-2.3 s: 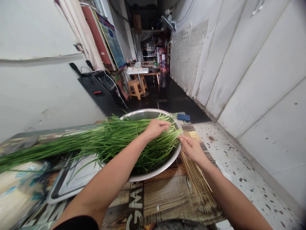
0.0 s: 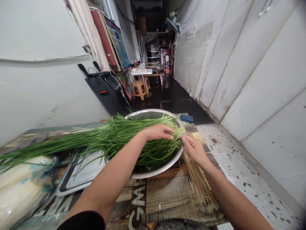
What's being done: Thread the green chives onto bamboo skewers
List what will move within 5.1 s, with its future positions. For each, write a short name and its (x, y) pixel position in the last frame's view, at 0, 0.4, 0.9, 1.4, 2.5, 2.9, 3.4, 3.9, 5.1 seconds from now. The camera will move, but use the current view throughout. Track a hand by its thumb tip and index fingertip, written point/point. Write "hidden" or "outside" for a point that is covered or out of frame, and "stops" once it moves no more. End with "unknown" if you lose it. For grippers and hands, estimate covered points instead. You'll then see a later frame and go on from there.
left hand: (173, 136)/(176, 135) (173, 136)/(173, 139) (170, 130)/(168, 132) (163, 142)/(162, 141) (175, 126)/(176, 130) (175, 128)/(174, 134) (169, 126)/(169, 126) stops
right hand: (182, 139)/(177, 137) (181, 140)/(176, 139) (182, 138)/(177, 138) (182, 138)/(177, 138) (183, 139)/(178, 139) (183, 140)/(178, 140) (184, 138)/(181, 142) (183, 138)/(180, 144) (182, 139)/(178, 145)

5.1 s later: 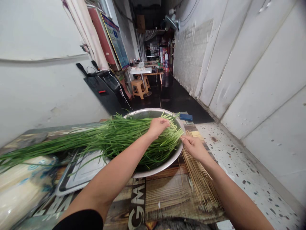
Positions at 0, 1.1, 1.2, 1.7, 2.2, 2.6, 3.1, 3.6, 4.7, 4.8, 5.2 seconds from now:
left hand: (170, 124)/(170, 123) (172, 130)/(176, 131) (172, 130)/(176, 131) (169, 125)/(167, 128) (169, 122)/(171, 122) (168, 122)/(169, 126) stops

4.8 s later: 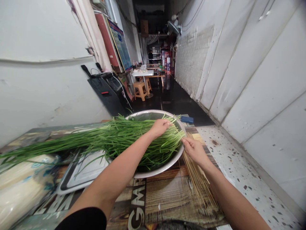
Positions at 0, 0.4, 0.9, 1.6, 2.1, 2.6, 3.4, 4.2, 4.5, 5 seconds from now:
left hand: (169, 124)/(171, 127) (169, 124)/(172, 127) (169, 125)/(173, 127) (166, 122)/(170, 123) (169, 130)/(167, 130) unknown

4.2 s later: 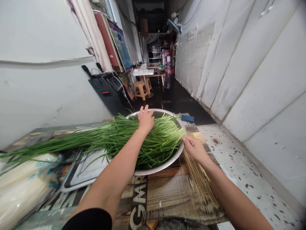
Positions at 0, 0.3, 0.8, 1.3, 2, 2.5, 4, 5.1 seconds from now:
left hand: (153, 116)/(156, 112) (166, 124)/(164, 125) (169, 122)/(172, 122) (170, 122)/(171, 121) (172, 124)/(172, 123) (171, 124)/(173, 123) (167, 128)/(168, 130) (171, 123)/(172, 125)

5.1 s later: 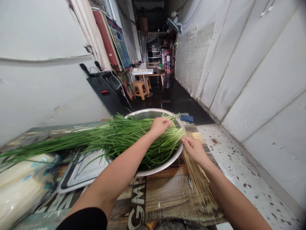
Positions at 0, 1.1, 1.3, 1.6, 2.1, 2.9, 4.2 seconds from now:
left hand: (171, 123)/(172, 125) (171, 124)/(172, 125) (171, 124)/(172, 126) (170, 124)/(172, 127) (174, 129)/(177, 132) (166, 127)/(166, 126) (170, 123)/(171, 124)

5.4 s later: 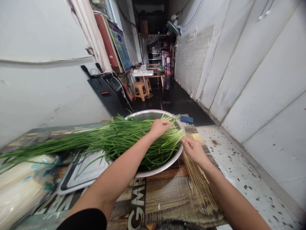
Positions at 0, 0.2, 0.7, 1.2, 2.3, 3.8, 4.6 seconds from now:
left hand: (171, 125)/(172, 124) (170, 125)/(171, 124) (170, 125)/(171, 124) (171, 125)/(172, 124) (166, 127)/(167, 126) (170, 125)/(172, 125) (174, 132)/(177, 131)

